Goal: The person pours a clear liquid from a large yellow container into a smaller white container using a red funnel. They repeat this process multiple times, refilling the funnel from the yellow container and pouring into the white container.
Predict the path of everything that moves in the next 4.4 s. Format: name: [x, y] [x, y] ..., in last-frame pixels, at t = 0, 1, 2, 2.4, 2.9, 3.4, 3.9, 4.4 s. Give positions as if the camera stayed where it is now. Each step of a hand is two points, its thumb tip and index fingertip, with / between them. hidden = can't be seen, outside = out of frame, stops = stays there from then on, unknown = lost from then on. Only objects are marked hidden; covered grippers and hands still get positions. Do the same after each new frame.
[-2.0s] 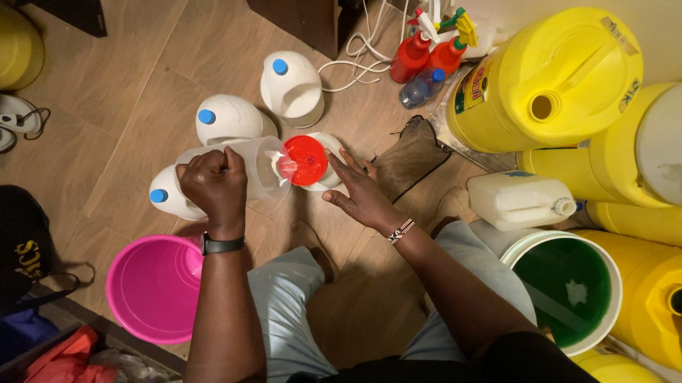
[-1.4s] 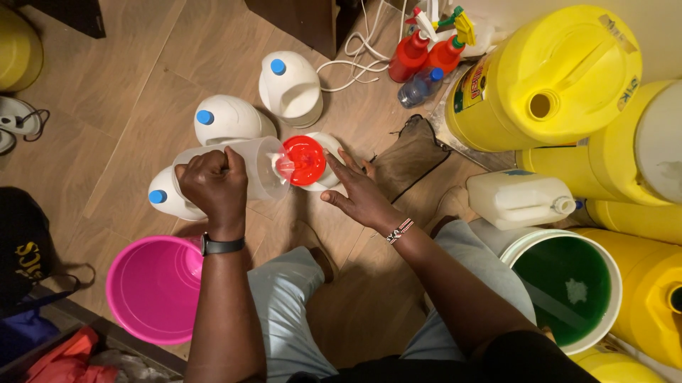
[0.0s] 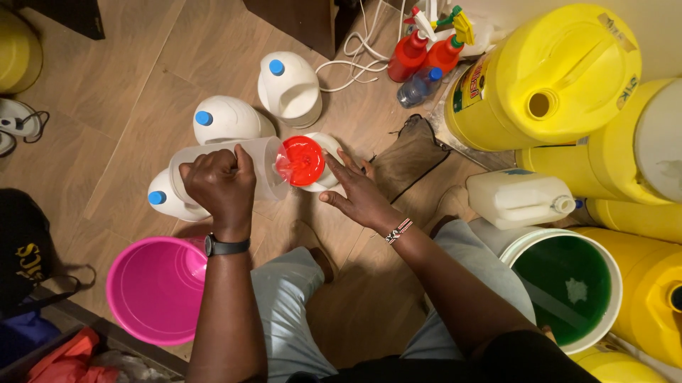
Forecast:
clear plastic measuring jug: [232, 171] [230, 170] [232, 164] [236, 164] [255, 163] [412, 176] [427, 201] [436, 209]
large open yellow jerrycan: [545, 78] [545, 78] [545, 78] [545, 78] [545, 78] [526, 89] [558, 87] [549, 109]
left hand: [236, 148]/[236, 176] [243, 148]/[246, 175] [262, 148]/[267, 169] [257, 146]/[261, 168] [216, 149]/[219, 179] [371, 164]/[366, 192] [402, 183]/[390, 200] [409, 185]/[401, 206]

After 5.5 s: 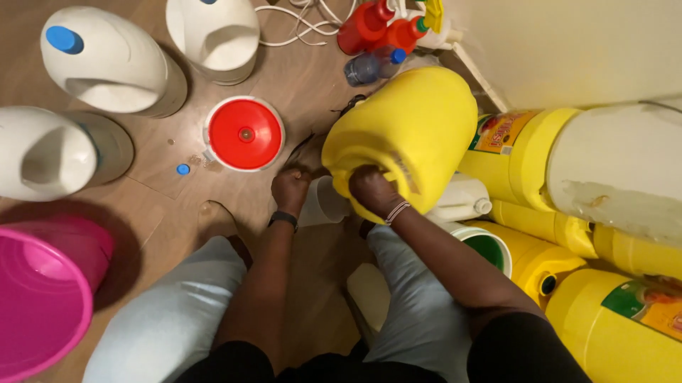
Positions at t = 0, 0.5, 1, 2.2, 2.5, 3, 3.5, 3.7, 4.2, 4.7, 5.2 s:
clear plastic measuring jug: [324, 201] [308, 195] [304, 195] [306, 197] [307, 197] [323, 196] [357, 172] [376, 168] [362, 175] [153, 125] [142, 136]
large open yellow jerrycan: [401, 140] [382, 132] [382, 132] [382, 132] [383, 131] [392, 129] [456, 113] [476, 104] [506, 91] stops
left hand: [302, 175]/[298, 187] [288, 174]/[288, 181] [285, 173]/[284, 170] [286, 178]/[286, 180] [288, 180]/[286, 180] [303, 177]/[299, 184] [331, 148]/[323, 160] [340, 151]/[334, 161] [283, 138]/[271, 158] [48, 119]/[40, 151] [64, 133]/[51, 154]
right hand: [358, 179]/[363, 178] [337, 178]/[341, 175] [336, 179]/[340, 176] [338, 183]/[343, 180] [338, 179]/[343, 180] [360, 172]/[365, 166] [447, 142]/[452, 139] [488, 124]/[488, 120] [464, 102]/[467, 82] [315, 151]/[322, 108] [300, 139]/[300, 99]

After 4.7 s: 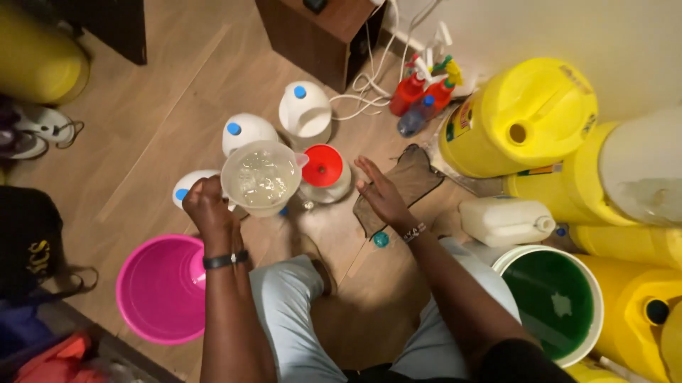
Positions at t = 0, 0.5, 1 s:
right hand: [357, 184]/[361, 157] [346, 177]/[347, 155] [334, 184]/[337, 161]

